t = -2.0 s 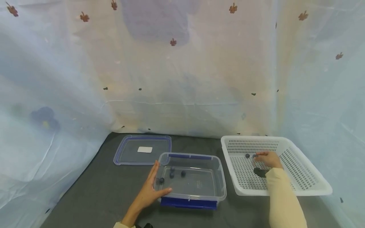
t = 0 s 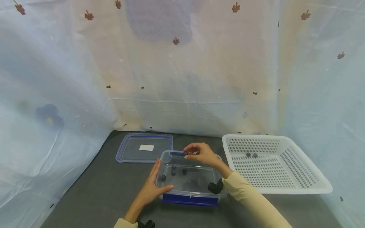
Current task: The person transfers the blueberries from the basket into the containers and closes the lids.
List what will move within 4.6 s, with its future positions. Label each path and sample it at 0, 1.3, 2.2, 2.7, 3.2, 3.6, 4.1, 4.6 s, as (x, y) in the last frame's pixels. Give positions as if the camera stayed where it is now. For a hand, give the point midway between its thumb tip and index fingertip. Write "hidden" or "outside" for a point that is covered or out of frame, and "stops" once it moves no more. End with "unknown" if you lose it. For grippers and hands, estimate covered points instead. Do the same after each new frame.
blueberry: (185, 153) hidden (179, 166) stops
right hand: (182, 155) (176, 174) (175, 162) (202, 130) (245, 122) (259, 136) (258, 149) (256, 154)

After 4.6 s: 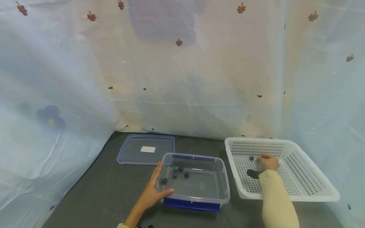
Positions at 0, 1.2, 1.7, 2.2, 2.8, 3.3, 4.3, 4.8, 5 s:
blueberry: (258, 159) (262, 143) (260, 126) (242, 123) (207, 135) (185, 153) (177, 174) stops
right hand: (259, 158) (263, 142) (261, 125) (242, 122) (205, 136) (182, 154) (176, 176) stops

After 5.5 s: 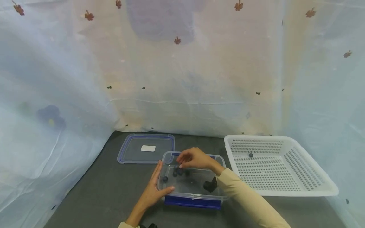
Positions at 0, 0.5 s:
right hand: (176, 165) (200, 142)

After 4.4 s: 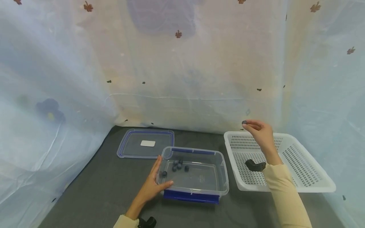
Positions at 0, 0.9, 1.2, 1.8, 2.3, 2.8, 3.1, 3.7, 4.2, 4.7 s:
blueberry: (244, 122) (199, 141) (185, 148) (170, 163) (170, 167) (168, 167) (167, 163) stops
left hand: (164, 170) (165, 170) (164, 170) (165, 170) (165, 170) (165, 170) (162, 168) (130, 138) (117, 140) (119, 146)
right hand: (243, 124) (196, 143) (183, 151) (169, 165) (168, 169) (168, 169) (166, 160) (171, 136) (170, 143) (170, 145)

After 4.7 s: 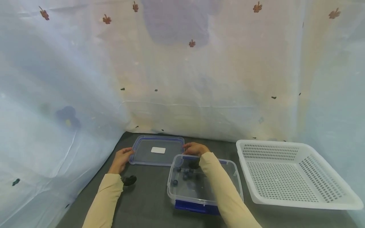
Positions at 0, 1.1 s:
clear plastic lid with blue seal: (157, 151) (158, 142)
right hand: (180, 152) (182, 144)

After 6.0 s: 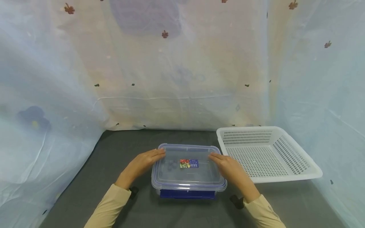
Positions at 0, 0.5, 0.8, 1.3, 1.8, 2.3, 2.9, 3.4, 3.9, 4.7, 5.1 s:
left hand: (157, 158) (153, 158) (156, 170) (155, 174) (153, 172) stops
right hand: (212, 160) (214, 169) (215, 182) (214, 179) stops

